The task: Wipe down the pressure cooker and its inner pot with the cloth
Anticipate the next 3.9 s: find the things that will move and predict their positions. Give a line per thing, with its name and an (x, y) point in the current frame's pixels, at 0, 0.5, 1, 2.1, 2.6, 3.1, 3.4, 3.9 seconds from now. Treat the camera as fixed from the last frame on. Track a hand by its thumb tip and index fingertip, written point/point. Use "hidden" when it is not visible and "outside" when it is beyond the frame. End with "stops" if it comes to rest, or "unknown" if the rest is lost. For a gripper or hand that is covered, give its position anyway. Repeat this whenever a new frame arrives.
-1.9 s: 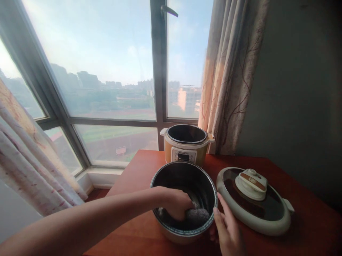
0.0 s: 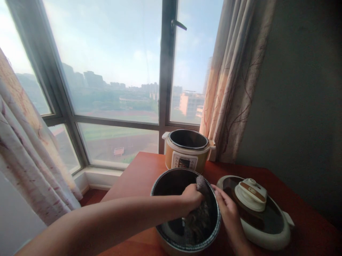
gray-purple fuzzy cloth: (199, 210) (194, 218) (188, 227) (204, 227) (199, 236) (196, 205) (201, 206) (179, 221)
right hand: (216, 190)/(210, 186) (211, 182)/(207, 178) (219, 189)/(215, 185) (223, 201)/(219, 191) (218, 192)/(217, 187) (217, 191)/(215, 186) (214, 188)/(211, 183) (210, 183)/(209, 177)

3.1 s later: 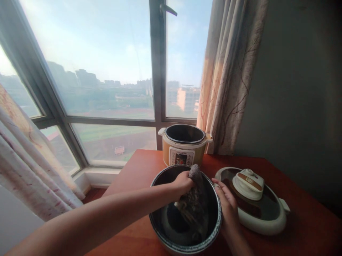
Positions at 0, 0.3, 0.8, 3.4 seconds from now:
tan inner pot with dark lining: (185, 209) (181, 206) (182, 202) (180, 199)
gray-purple fuzzy cloth: (194, 199) (199, 199) (177, 215) (176, 202)
left hand: (197, 188)/(201, 182) (195, 204)/(207, 195) (161, 207)/(168, 212) (179, 193)/(180, 200)
right hand: (214, 184)/(212, 180) (210, 181)/(209, 176) (207, 177)/(206, 171) (205, 179)/(202, 173)

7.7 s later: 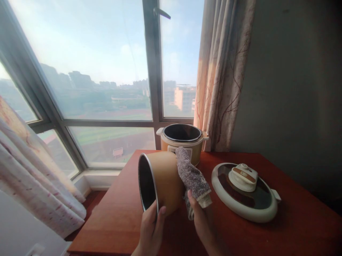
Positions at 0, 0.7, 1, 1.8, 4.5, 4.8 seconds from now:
gray-purple fuzzy cloth: hidden (176, 192) (176, 192) (170, 151) (165, 151) (166, 155)
left hand: (164, 205)/(168, 211) (166, 206)/(170, 205) (171, 215)/(172, 212) (168, 211)/(172, 208) unknown

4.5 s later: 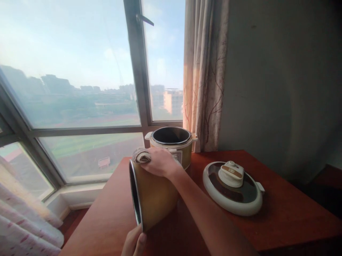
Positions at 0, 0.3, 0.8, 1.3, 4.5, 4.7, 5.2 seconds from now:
tan inner pot with dark lining: hidden hidden hidden (150, 188) (149, 184) (147, 181) (148, 189)
gray-purple fuzzy cloth: (154, 156) (155, 160) (158, 180) (161, 210) (152, 176) (155, 203) (156, 183)
right hand: (140, 161)/(144, 160) (140, 166)/(141, 158) (154, 203)/(147, 175) (160, 227)/(151, 216) (145, 198)/(142, 171) (149, 232)/(145, 202) (145, 201)/(142, 179)

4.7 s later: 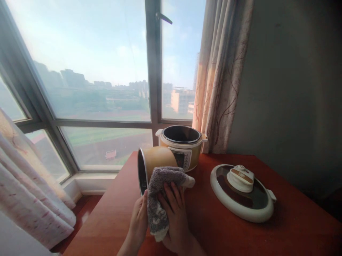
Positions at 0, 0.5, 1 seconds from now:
tan inner pot with dark lining: (159, 175) (161, 183) hidden
gray-purple fuzzy cloth: (165, 197) (169, 178) (163, 155)
left hand: (150, 192)/(159, 198) (155, 209)/(160, 210) unknown
right hand: (159, 223)/(157, 195) (158, 194)/(156, 172) (147, 158)/(151, 154)

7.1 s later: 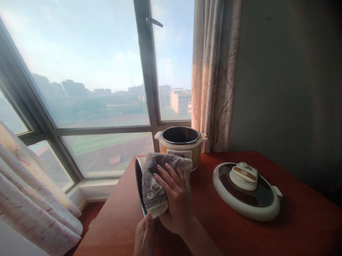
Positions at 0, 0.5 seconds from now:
gray-purple fuzzy cloth: (163, 181) (167, 196)
right hand: (159, 204)/(152, 177) (166, 220)/(162, 193)

